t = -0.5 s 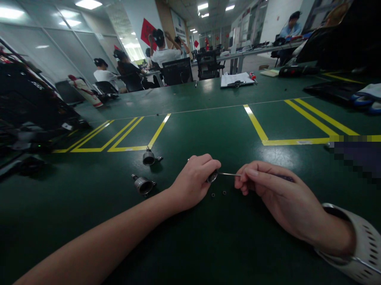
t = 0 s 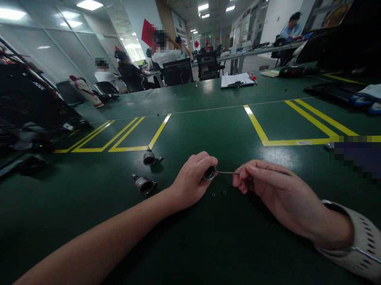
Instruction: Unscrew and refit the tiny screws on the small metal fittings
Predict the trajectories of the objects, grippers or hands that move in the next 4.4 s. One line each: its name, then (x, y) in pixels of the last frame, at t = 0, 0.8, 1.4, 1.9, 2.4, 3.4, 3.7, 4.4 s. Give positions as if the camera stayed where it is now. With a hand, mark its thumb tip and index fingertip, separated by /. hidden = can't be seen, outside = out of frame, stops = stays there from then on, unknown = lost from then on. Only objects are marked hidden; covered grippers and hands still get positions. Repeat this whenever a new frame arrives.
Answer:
thin screwdriver with purple handle: (250, 174) (251, 175) (251, 176) (251, 178) (255, 181) (246, 176) (228, 189) (234, 192)
small bell-shaped metal fitting: (208, 173) (209, 174) (210, 176) (212, 177) (211, 177) (203, 164) (193, 159) (218, 201)
left hand: (212, 173)/(216, 172) (209, 174)/(216, 174) (208, 174)/(217, 175) (211, 175)/(218, 176) (211, 174)/(217, 176) (206, 165)/(206, 162) (207, 159)/(197, 157) (226, 208)/(224, 193)
right hand: (246, 167)/(241, 178) (242, 169)/(236, 180) (243, 171)/(240, 182) (240, 175)/(235, 183) (242, 176)/(240, 188) (233, 179)/(225, 176) (222, 199)/(217, 193) (229, 217)/(220, 196)

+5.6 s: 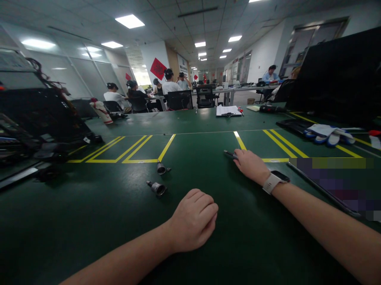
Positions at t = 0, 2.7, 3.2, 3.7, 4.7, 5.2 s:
thin screwdriver with purple handle: hidden (303, 240) (247, 174) (242, 183) (244, 191) (244, 194)
small bell-shaped metal fitting: (232, 156) (261, 153) stops
small bell-shaped metal fitting: (158, 188) hidden (221, 199) (206, 186) (205, 186) (207, 189)
tiny ring-shaped screw: (221, 196) (221, 196) (221, 196) (221, 196) (221, 196) (217, 188)
left hand: (214, 215)/(219, 214) (201, 198)/(201, 200) (234, 205)/(229, 196) (209, 190)/(213, 180) stops
right hand: (236, 159)/(235, 156) (306, 249)/(289, 251) (242, 170)/(247, 176) (237, 174)/(236, 186) (233, 180)/(240, 199) (237, 188)/(240, 205)

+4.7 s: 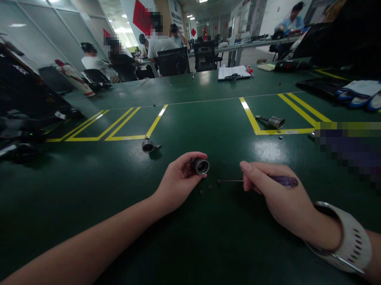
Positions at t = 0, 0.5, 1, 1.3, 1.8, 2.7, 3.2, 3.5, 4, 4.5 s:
thin screwdriver with purple handle: (257, 181) (261, 190) (243, 200) (242, 203) (235, 208) (257, 206) (250, 208) (254, 207) (247, 203) (248, 204)
small bell-shaped metal fitting: (200, 165) (202, 169) (203, 172) (201, 174) (201, 173) (200, 172) (199, 169) (200, 172) stops
tiny ring-shaped screw: (210, 186) (210, 186) (210, 186) (210, 186) (210, 186) (217, 194) (208, 184) (209, 190) (209, 188) (211, 187)
tiny ring-shaped screw: (219, 181) (214, 173) (210, 174) hidden hidden hidden hidden hidden hidden hidden
left hand: (206, 176)/(207, 157) (204, 177)/(205, 159) (209, 178)/(209, 164) (207, 174)/(209, 165) (205, 174)/(209, 165) (202, 179)/(206, 163) (201, 178)/(205, 161) (203, 179)/(206, 164) (206, 182)/(208, 167) (205, 180)/(208, 166)
right hand: (240, 164)/(249, 192) (248, 179)/(252, 205) (228, 199)/(226, 211) (227, 206)/(223, 216) (222, 209)/(217, 215) (234, 193)/(249, 223) (235, 201)/(238, 223) (235, 195)/(247, 224) (231, 193)/(239, 219) (231, 194)/(237, 218)

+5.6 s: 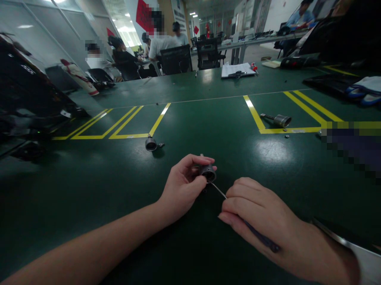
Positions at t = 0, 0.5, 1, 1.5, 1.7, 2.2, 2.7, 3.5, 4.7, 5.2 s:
thin screwdriver with purple handle: (242, 215) (242, 216) (242, 215) (242, 215) (243, 215) (242, 216) (245, 204) (253, 216) (246, 216) (245, 216)
small bell-shaped metal fitting: (208, 173) (208, 172) (208, 172) (208, 172) (208, 172) (207, 172) (199, 166) (200, 165) (207, 174) (208, 173)
tiny ring-shaped screw: (203, 194) (203, 194) (203, 194) (203, 194) (203, 194) (203, 194) (203, 194) (206, 181) hidden hidden
left hand: (209, 177)/(210, 166) (209, 174)/(216, 163) (209, 174)/(217, 162) (209, 175)/(216, 163) (209, 175)/(216, 162) (209, 174)/(216, 163) (202, 171)/(204, 155) (202, 169)/(203, 151) (207, 174)/(214, 164) (208, 174)/(214, 161)
right hand: (225, 215)/(221, 221) (225, 217)/(221, 221) (226, 216)/(220, 220) (227, 217)/(221, 221) (227, 217)/(221, 221) (227, 215)/(221, 219) (228, 197)/(232, 222) (236, 213)/(234, 235) (232, 215)/(231, 230) (232, 216)/(231, 231)

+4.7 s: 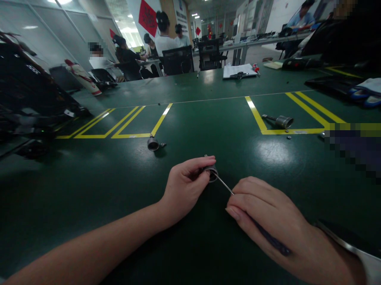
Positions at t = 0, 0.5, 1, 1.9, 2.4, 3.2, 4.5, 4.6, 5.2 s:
thin screwdriver with purple handle: (249, 211) (248, 211) (253, 213) (263, 177) (247, 191) (252, 183) (257, 170) (256, 170) (259, 174)
small bell-shaped metal fitting: (211, 172) (211, 171) (207, 165) (207, 153) (212, 165) stops
left hand: (211, 172)/(217, 162) (212, 172)/(217, 160) (209, 170)/(216, 157) (223, 158)/(215, 155) (213, 162)/(217, 165) stops
right hand: (236, 210)/(235, 225) (236, 211)/(234, 226) (239, 213)/(236, 227) (253, 179)/(247, 185) (239, 197)/(236, 204) (242, 183)/(239, 192) (251, 163)/(242, 170) (251, 163)/(240, 169) (249, 166)/(239, 175)

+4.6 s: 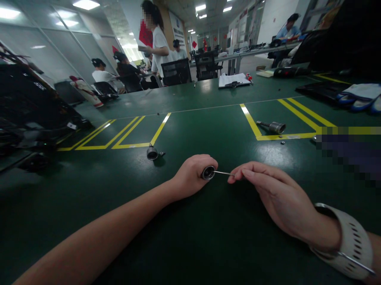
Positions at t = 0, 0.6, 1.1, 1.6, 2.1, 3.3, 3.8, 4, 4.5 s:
thin screwdriver with purple handle: (248, 177) (251, 181) (248, 181) (249, 176) (247, 185) (249, 176) stops
small bell-shaped metal fitting: (208, 173) (210, 173) (208, 170) (208, 172) (211, 174) (209, 172) (208, 168) (208, 168) (205, 164)
left hand: (212, 173)/(214, 174) (210, 172)/(213, 174) (209, 170)/(212, 171) (212, 173)/(214, 174) (209, 172)/(213, 174) (211, 173)/(214, 174) (207, 170)/(212, 170) (206, 169)/(211, 169) (207, 165)/(209, 164)
right hand: (243, 170)/(234, 176) (241, 173)/(233, 181) (241, 176)/(232, 183) (245, 168)/(237, 177) (239, 180)/(230, 189) (244, 168)/(236, 176) (246, 169)/(239, 179) (247, 168)/(242, 178) (243, 169)/(238, 180)

